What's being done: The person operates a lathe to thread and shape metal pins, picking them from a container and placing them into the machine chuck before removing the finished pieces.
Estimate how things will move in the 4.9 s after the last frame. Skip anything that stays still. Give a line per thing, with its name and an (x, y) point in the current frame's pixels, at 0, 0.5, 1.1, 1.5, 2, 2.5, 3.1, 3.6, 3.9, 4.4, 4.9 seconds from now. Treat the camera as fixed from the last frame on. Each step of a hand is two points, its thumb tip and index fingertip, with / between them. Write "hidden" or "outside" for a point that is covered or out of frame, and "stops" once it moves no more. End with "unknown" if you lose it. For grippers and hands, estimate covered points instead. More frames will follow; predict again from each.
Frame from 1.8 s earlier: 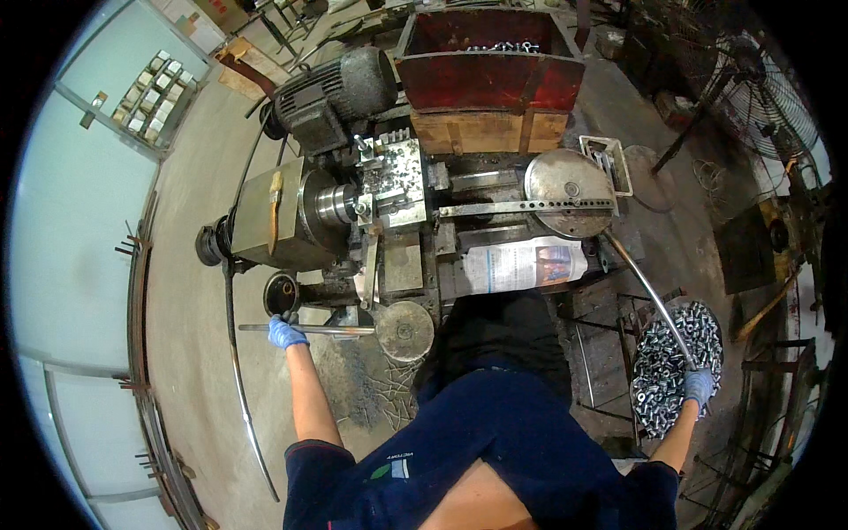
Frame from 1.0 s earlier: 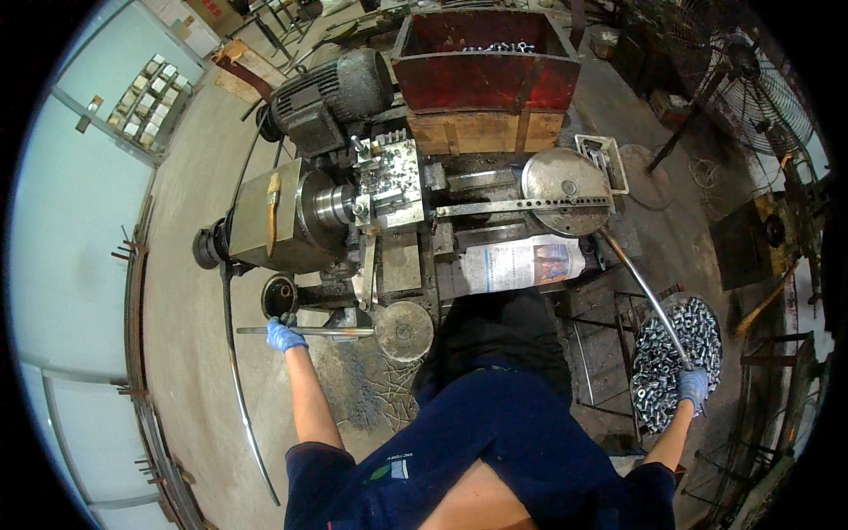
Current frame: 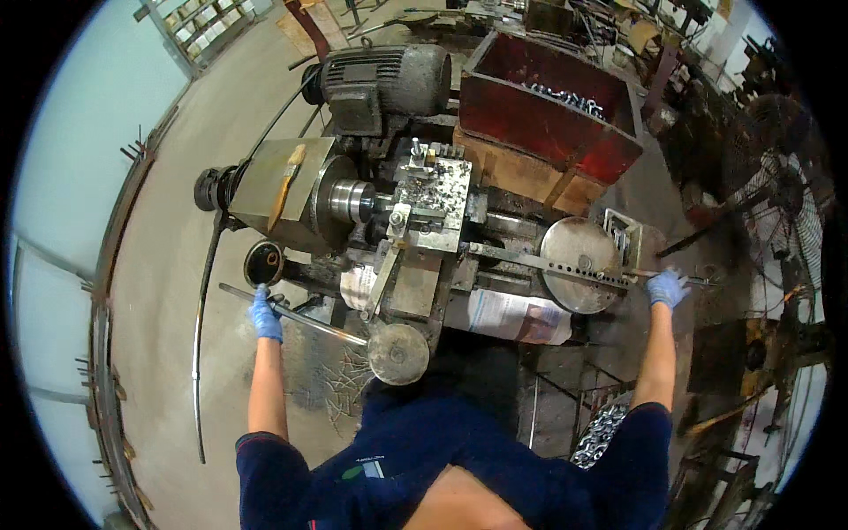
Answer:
long steel clamping lever: (199, 331) (199, 331) (199, 331) (213, 336) (223, 306) (221, 295) (217, 293) (214, 299) (219, 303) (222, 330) (221, 350)
small metal pin: (382, 204) (382, 204) (382, 204) (378, 199) (404, 181) hidden hidden hidden hidden hidden hidden
small metal pin: hidden hidden hidden hidden hidden hidden hidden (636, 399) (644, 400) (387, 206) (372, 204)
left hand: (259, 286)/(266, 289) (324, 306)/(315, 303) (287, 319)/(281, 316) (225, 331)/(220, 344) (237, 311)/(233, 315) (225, 298)/(223, 310) (219, 299)/(223, 301) (219, 294)/(219, 305) (228, 300)/(227, 312) (234, 334)/(221, 330) (236, 352)/(229, 351)
right hand: (659, 278)/(674, 267) (609, 339)/(622, 335) (455, 234)/(468, 220) (354, 226)/(379, 207) (384, 192)/(428, 188) (588, 221)/(605, 207) (623, 410)/(635, 411) (625, 419)/(628, 416) (639, 398)/(642, 396) (384, 248)/(397, 215) (361, 228)/(383, 206)

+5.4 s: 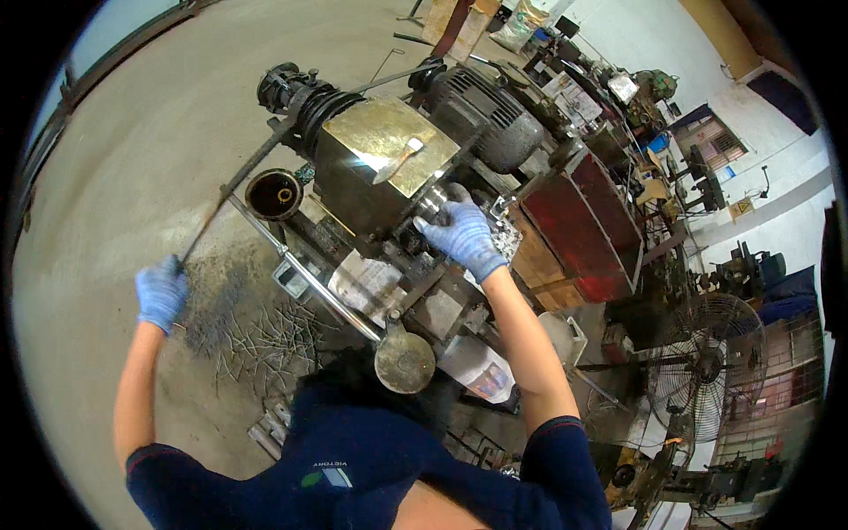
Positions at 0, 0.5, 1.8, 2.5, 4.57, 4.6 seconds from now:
steel feed lever with large disc: (600, 390) (600, 390) (583, 425) (581, 430) (542, 444) (542, 444)
long steel clamping lever: (182, 261) (163, 205) (166, 231) stops
wooden-handled brush: (399, 160) (399, 160) (398, 163) (444, 191) (396, 162) (396, 162)
lathe tool carriage: (488, 241) (488, 241) (454, 228) (456, 226) (467, 238) (468, 238)
small metal pin: (444, 215) (464, 227) stops
left hand: (178, 269)/(172, 266) (185, 200)/(184, 200) (394, 186)/(392, 166) (466, 192)/(452, 187) (261, 208)/(264, 217) (262, 208)/(265, 217)
right hand: (419, 224)/(439, 217) (456, 241)/(470, 228) (561, 411)/(580, 407) (559, 410)/(577, 410) (533, 499)/(540, 506) (532, 500)/(540, 506)

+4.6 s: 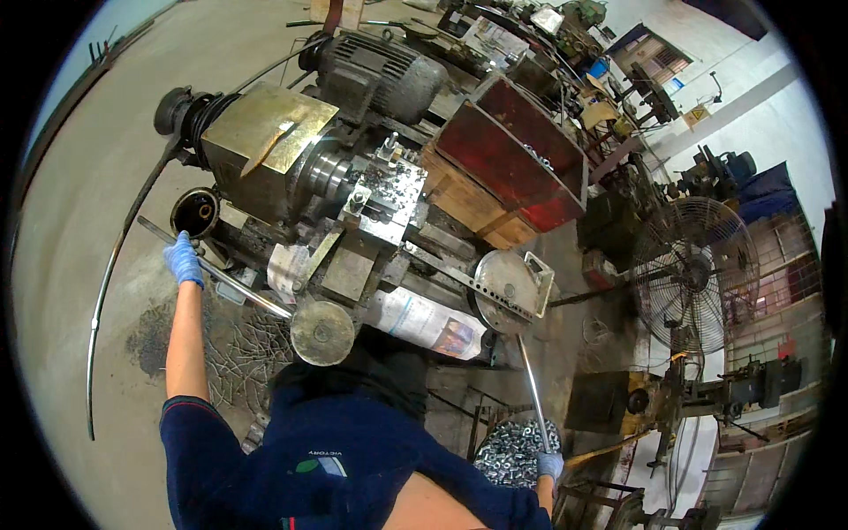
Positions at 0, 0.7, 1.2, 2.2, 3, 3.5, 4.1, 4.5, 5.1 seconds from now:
steel feed lever with large disc: (534, 391) (531, 392) (529, 397) (522, 400) (517, 400) (518, 400) (566, 367) (571, 320) (573, 321)
left hand: (184, 229)/(189, 236) (187, 232)/(191, 236) (185, 232)/(188, 235) (185, 231)/(188, 233) (182, 232)/(188, 232) (183, 230)/(188, 231) (181, 236)/(186, 239) (165, 245)/(175, 250) (241, 288)/(235, 284)
right hand: (539, 451)/(550, 456) (535, 452)/(547, 458) (536, 455)/(543, 462) (529, 463)/(536, 467) (524, 463)/(531, 470) (522, 463)/(530, 467) (560, 362)/(570, 365) (537, 330)/(564, 320) (515, 362)/(521, 366)

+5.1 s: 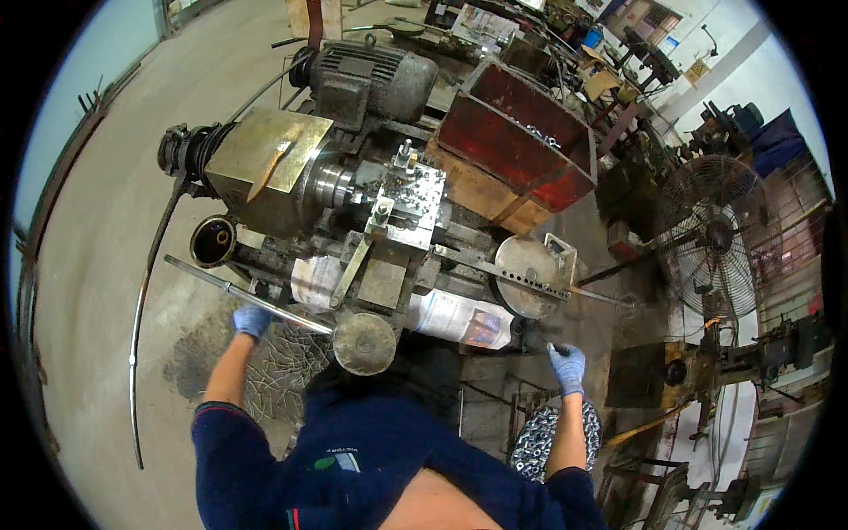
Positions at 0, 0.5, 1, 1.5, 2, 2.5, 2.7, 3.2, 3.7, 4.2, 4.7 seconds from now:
long steel clamping lever: (139, 311) (139, 311) (161, 318) (170, 292) (165, 281) (167, 236) (165, 249) (170, 263) (168, 285) (169, 285) (154, 289)
left hand: (270, 310)/(264, 307) (184, 282)/(182, 277) (168, 319)/(160, 335) (175, 302)/(169, 304) (172, 289)/(169, 302) (170, 286)/(170, 292) (170, 277)/(170, 283) (179, 267)/(173, 282) (176, 283)/(172, 290) (177, 282)/(174, 287) (163, 284)/(160, 291)
right hand: (551, 346)/(557, 349) (415, 217)/(431, 201) (328, 214)/(350, 197) (359, 195)/(391, 191) (517, 197)/(529, 187) (582, 414)/(582, 423) (558, 408)/(565, 415) (560, 409)/(574, 406) (567, 403)/(567, 399) (563, 404)/(566, 401) (557, 398)/(559, 404)

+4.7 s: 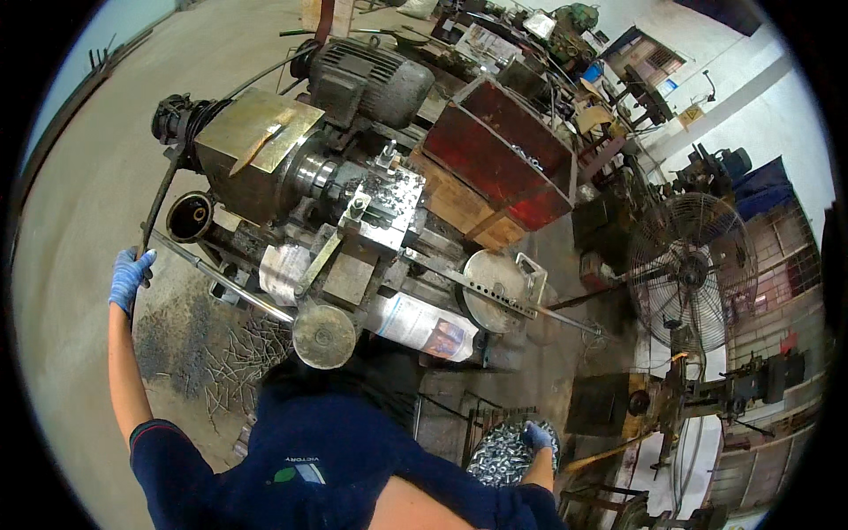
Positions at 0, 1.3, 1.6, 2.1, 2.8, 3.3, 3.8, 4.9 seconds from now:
steel feed lever with large disc: (570, 321) (570, 321) (570, 321) (570, 321) (570, 321) (570, 321) (574, 322) (547, 395)
long steel clamping lever: (142, 254) (138, 296) (139, 291) (135, 313) (132, 309) (100, 272) (118, 282) (118, 282)
small metal pin: (527, 428) (351, 187) (346, 183) (345, 178) (343, 180) (348, 188) stops
left hand: (151, 251)/(147, 257) (152, 309)/(139, 300) (151, 304)/(138, 295) (148, 323)/(138, 321) (143, 319)/(137, 319) (103, 278)/(101, 272) (227, 279)/(224, 276) (189, 235)/(194, 242)
right hand: (527, 423)/(530, 429) (331, 209)/(353, 190) (318, 204)/(337, 194) (325, 198)/(345, 192) (319, 165)/(337, 172) (333, 164)/(349, 173) (539, 291)/(541, 297) (562, 451)/(569, 458)

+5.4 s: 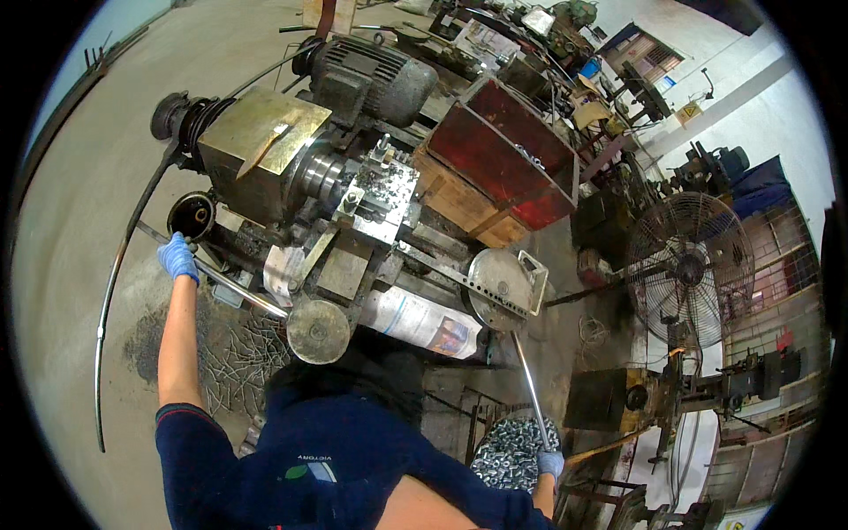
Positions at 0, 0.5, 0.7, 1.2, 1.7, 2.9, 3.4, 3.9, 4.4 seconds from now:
steel feed lever with large disc: (533, 390) (530, 391) (530, 391) (529, 396) (522, 399) (517, 399) (517, 400) (519, 400) (563, 325)
right hand: (540, 449)/(550, 457) (536, 455)/(549, 458) (536, 454)/(549, 457) (536, 454)/(550, 455) (533, 460)/(539, 466) (525, 464)/(533, 471) (526, 465)/(532, 472) (514, 407)/(523, 412) (560, 330)/(575, 325)

